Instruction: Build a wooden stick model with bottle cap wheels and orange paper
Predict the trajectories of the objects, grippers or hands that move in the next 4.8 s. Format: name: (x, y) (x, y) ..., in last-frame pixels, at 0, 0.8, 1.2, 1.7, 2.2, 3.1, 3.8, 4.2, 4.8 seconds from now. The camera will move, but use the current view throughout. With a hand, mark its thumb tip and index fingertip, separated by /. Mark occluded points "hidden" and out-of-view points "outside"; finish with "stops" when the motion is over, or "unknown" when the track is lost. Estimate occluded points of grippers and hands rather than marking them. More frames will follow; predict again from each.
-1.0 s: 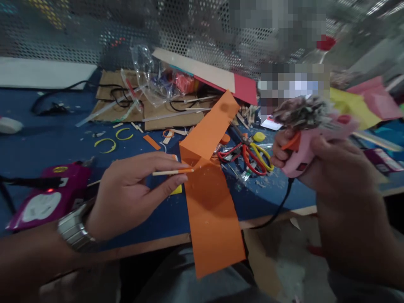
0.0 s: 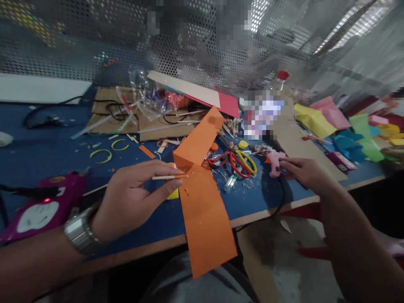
pink hot glue gun: (275, 161) (253, 163) stops
wooden stick model with bottle cap wheels: (170, 180) (173, 183) (176, 186) (177, 189) (178, 192) (179, 194) (178, 193) (178, 188) (177, 188)
left hand: (183, 180)/(182, 177) (187, 186)/(188, 185) (189, 190)/(192, 187) (189, 192)/(192, 191) (191, 195)/(192, 196) (195, 196)/(193, 200) (193, 196)/(193, 199) (191, 192)/(192, 193) (190, 191)/(191, 192)
right hand: (277, 162)/(279, 166) (185, 190)/(182, 179) (188, 190)/(186, 186) (192, 186)/(195, 188) (195, 188)/(199, 192) (196, 189)/(201, 193) (192, 182)/(199, 193) (197, 188)/(192, 186) (188, 193)/(184, 189)

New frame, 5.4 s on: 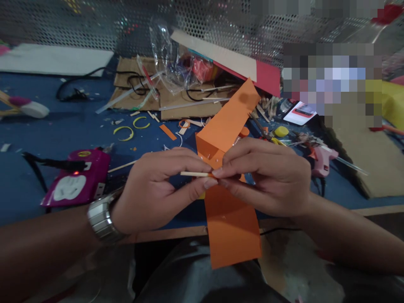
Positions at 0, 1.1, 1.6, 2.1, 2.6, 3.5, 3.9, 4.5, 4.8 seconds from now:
wooden stick model with bottle cap wheels: (201, 176) (199, 175) (198, 178) (198, 183) (199, 180) (199, 183) (201, 184) (206, 188) (206, 188)
left hand: (218, 180)/(219, 183) (214, 175)/(217, 184) (229, 182)/(219, 174) (232, 185)/(222, 173) (228, 177)/(217, 177) (227, 179)/(217, 176) (231, 183)/(220, 175) (228, 184)/(226, 176) (230, 188)/(228, 179)
right hand: (218, 181)/(213, 185) (216, 173)/(210, 172) (215, 172)/(207, 167) (215, 170)/(206, 165) (214, 176)/(217, 167) (222, 174)/(218, 177) (217, 173)/(215, 174) (219, 172)/(220, 171) (218, 174)/(215, 165)

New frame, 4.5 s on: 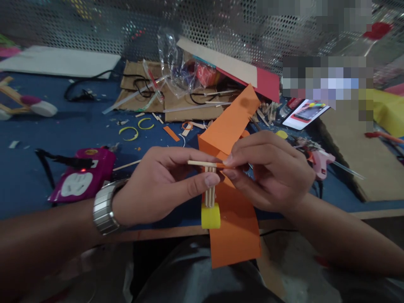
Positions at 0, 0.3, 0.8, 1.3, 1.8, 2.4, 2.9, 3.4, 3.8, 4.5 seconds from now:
wooden stick model with bottle cap wheels: (210, 185) (210, 185) (209, 187) (209, 187) (200, 164) (201, 155) (194, 167) (194, 167) (196, 152) (193, 151)
left hand: (231, 181)/(229, 174) (233, 185)/(231, 177) (238, 185)/(233, 175) (236, 185)/(230, 174) (215, 161)/(221, 163) (205, 153)/(211, 157) (205, 159)/(206, 168) (200, 163)/(213, 157) (190, 133)/(205, 134) (208, 159)/(204, 139)
right hand: (223, 171)/(224, 169) (221, 173)/(219, 164) (220, 171)/(213, 162) (220, 170)/(212, 165) (219, 169)/(216, 153) (221, 159)/(221, 160) (208, 175)/(206, 170) (212, 176)/(211, 173) (213, 168)/(211, 159) (202, 187)/(202, 142)

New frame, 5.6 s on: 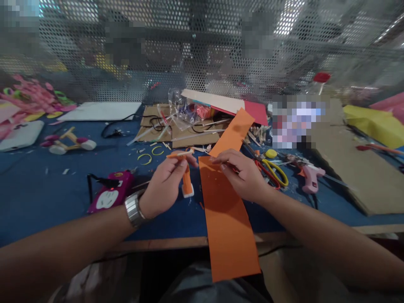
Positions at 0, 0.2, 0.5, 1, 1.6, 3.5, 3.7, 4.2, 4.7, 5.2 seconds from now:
wooden stick model with bottle cap wheels: (186, 175) (193, 205) (193, 193) (187, 177) (179, 172) (188, 176) (188, 176) (178, 174) (186, 187) (185, 188)
shorter orange paper sheet: (233, 135) (233, 135) (233, 135) (233, 135) (219, 160) (214, 198) stops
narrow orange paper strip: hidden hidden hidden hidden hidden (272, 107) (270, 134) (203, 152) (202, 164) (213, 165)
left hand: (189, 158)/(196, 166) (206, 185)/(214, 194) (203, 175)/(211, 186) (191, 160)/(198, 164) (188, 157)/(187, 152) (192, 143)/(184, 110) (190, 150)/(189, 136) (183, 158)/(186, 154) (196, 170)/(196, 173) (198, 170)/(198, 172)
right hand: (223, 163)/(212, 166) (215, 174)/(208, 174) (215, 173)/(209, 172) (217, 174)/(212, 160) (214, 177)/(211, 179) (283, 98)/(288, 98) (268, 109)/(277, 106) (194, 163)/(210, 151) (198, 163)/(195, 164) (202, 168)/(198, 168)

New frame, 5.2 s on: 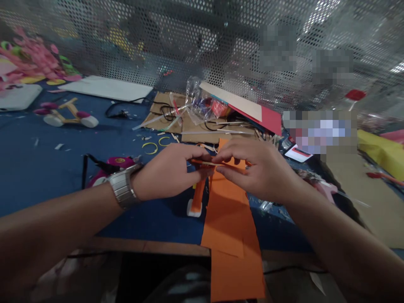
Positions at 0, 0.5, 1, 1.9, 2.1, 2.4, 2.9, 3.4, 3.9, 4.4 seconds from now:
wooden stick model with bottle cap wheels: (199, 189) (200, 190) (204, 193) (204, 193) (205, 194) (206, 194) (207, 196) (206, 198) (209, 197) (212, 194)
narrow orange paper strip: (230, 167) (232, 168) (228, 168) (236, 178) (234, 169) (236, 175) (238, 176) (239, 176) (241, 173) (237, 170)
left hand: (212, 170)/(210, 171) (214, 170)/(212, 171) (214, 173)/(216, 171) (208, 175)/(216, 168) (207, 175)/(216, 168) (208, 176)/(218, 167) (210, 176)/(218, 170) (214, 177)/(214, 171) (213, 176)/(212, 173) (217, 172)/(214, 169)
right hand: (217, 168)/(213, 168) (219, 165)/(225, 153) (229, 166)/(223, 160) (220, 170)/(224, 155) (222, 168)/(226, 163) (225, 173)/(228, 166) (223, 188)/(224, 167) (223, 176)/(221, 170) (223, 175)/(221, 172) (225, 169)/(221, 171)

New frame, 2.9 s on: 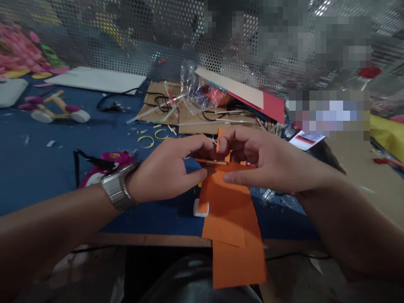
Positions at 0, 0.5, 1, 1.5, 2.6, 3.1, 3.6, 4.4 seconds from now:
left hand: (208, 168)/(216, 161) (212, 169)/(212, 163) (211, 168)/(211, 164) (215, 163)/(212, 160) (207, 161)/(211, 163) (206, 161)/(211, 165) (211, 163)/(211, 164) (210, 163)/(209, 166)
right hand: (221, 180)/(222, 158) (222, 168)/(220, 161) (222, 167)/(220, 163) (224, 160)/(220, 162) (217, 165)/(219, 162) (224, 165)/(226, 168) (221, 162)/(217, 165) (219, 163)/(219, 169)

